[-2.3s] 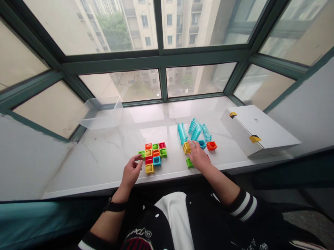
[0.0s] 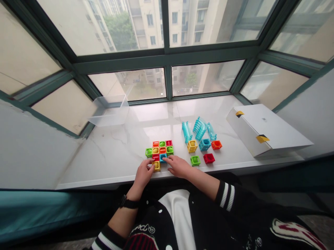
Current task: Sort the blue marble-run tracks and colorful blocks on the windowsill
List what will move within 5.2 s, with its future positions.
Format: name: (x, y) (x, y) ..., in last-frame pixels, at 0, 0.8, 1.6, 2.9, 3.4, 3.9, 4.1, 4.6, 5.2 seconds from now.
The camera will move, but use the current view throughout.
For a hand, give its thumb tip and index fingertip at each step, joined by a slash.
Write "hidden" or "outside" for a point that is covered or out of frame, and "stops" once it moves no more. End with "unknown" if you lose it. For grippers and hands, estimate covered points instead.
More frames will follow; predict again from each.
blue cube block: (163, 158) (165, 162) (172, 158) (213, 139) (208, 140) stops
left hand: (154, 165)/(155, 160) (154, 165)/(155, 160) (170, 162)/(169, 156) (167, 155)/(166, 150) stops
right hand: (169, 169)/(163, 159) (167, 163)/(167, 163) (173, 163)/(176, 159) (208, 144)/(213, 134) (204, 143)/(208, 135) (204, 144)/(208, 136) (204, 144)/(208, 136) (204, 144)/(208, 135) (182, 154)/(179, 150)

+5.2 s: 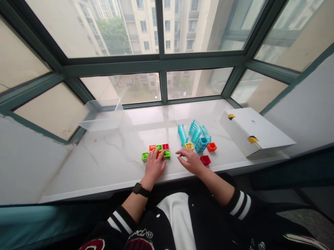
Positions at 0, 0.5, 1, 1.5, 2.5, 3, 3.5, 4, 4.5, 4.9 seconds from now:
green cube block: (167, 154) (166, 154) (170, 155) (180, 153) (182, 159) (201, 154) (200, 157) (193, 160) stops
left hand: (164, 160)/(164, 151) (166, 160)/(164, 150) (167, 161)/(164, 149) (168, 161)/(165, 149) (181, 165)/(179, 154) (187, 170)/(184, 158) (190, 168)/(189, 159) stops
right hand: (180, 157)/(176, 153) (168, 159)/(167, 156) (173, 159)/(172, 159) (183, 158)/(185, 156) (181, 166)/(182, 152) (200, 159)/(201, 147) (198, 162)/(198, 152) (192, 164)/(191, 155) stops

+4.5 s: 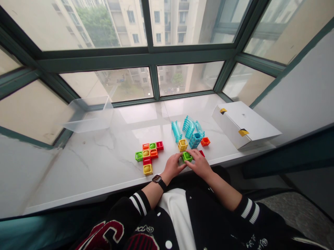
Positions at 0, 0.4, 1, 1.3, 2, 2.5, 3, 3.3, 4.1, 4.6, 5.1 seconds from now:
yellow cube block: (148, 169) (148, 169) (148, 169) (148, 169) (148, 169) (147, 173) (159, 157) (173, 156) (177, 154) (185, 147) (192, 140)
left hand: (185, 163)/(184, 154) (185, 163)/(184, 155) (174, 163)/(175, 154) (145, 166)/(142, 155) (150, 169)/(148, 165) (148, 172)/(147, 163) (155, 158)/(155, 153) (170, 158)/(168, 151) (178, 162)/(172, 152) (176, 151)/(173, 144) (181, 152)/(179, 143)
right hand: (187, 160)/(185, 151) (187, 161)/(185, 151) (187, 161)/(185, 151) (188, 159)/(188, 148) (194, 154)/(192, 148) (194, 154)/(192, 148) (182, 161)/(178, 152) (176, 166)/(172, 157) (179, 161)/(179, 148) unknown

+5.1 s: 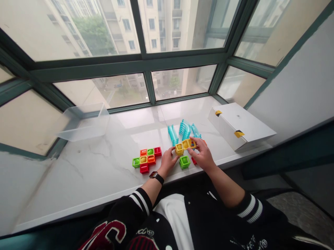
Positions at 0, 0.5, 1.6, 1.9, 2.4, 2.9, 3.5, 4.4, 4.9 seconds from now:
yellow cube block: (188, 144) (180, 144) stops
right hand: (189, 148)/(189, 138) (179, 147)/(178, 137) (186, 156)/(184, 145) (185, 164)/(181, 156) (184, 163)/(182, 155) (178, 153)/(184, 138) (178, 150)/(185, 136) (186, 161)/(183, 150) (184, 164)/(180, 157)

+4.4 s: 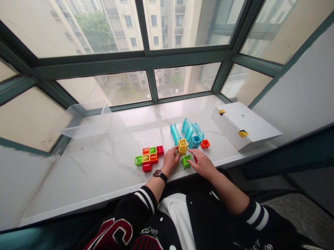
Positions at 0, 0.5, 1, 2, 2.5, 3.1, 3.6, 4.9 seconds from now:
red cube block: (160, 150) (160, 150) (160, 150) (160, 150) (161, 158) (163, 157) (172, 154) (175, 159)
joined green, orange and yellow blocks: (147, 156) (147, 156) (147, 156) (148, 156) (147, 163) stops
left hand: (180, 154)/(179, 147) (180, 154)/(179, 147) (181, 154)/(179, 146) (148, 161)/(147, 154) (154, 159)/(153, 160) (155, 161)/(153, 162) (162, 159)/(161, 152) (174, 170)/(169, 156)
right hand: (189, 160)/(186, 149) (187, 163)/(182, 156) (187, 164)/(182, 156) (167, 165)/(162, 156) (163, 162)/(161, 151) (165, 161)/(164, 156) (173, 160)/(171, 151) (173, 170)/(173, 149)

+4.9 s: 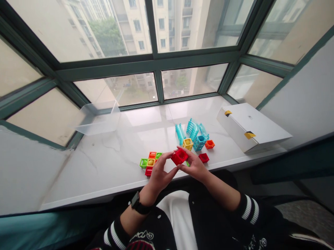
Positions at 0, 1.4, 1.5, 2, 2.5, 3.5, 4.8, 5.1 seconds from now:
red cube block: (180, 156) (206, 155) stops
red cube block: (149, 172) (149, 172) (149, 172) (149, 172) (149, 172) (153, 171) (162, 171) (164, 173)
joined green, orange and yellow blocks: (151, 161) (151, 161) (151, 161) (151, 161) (151, 161) (155, 160) (162, 160) (162, 160)
left hand: (178, 166)/(174, 153) (210, 180)/(208, 170) (210, 180)/(208, 170) (209, 180)/(208, 171) (162, 158)/(166, 154) (156, 172)/(155, 164) (160, 176)/(162, 162) (161, 180)/(162, 162)
right hand: (177, 166)/(177, 146) (202, 160)/(205, 150) (202, 160)/(205, 150) (202, 160)/(205, 150) (202, 161)/(205, 151) (201, 153)/(197, 148) (164, 176)/(164, 172) (166, 175)/(167, 174)

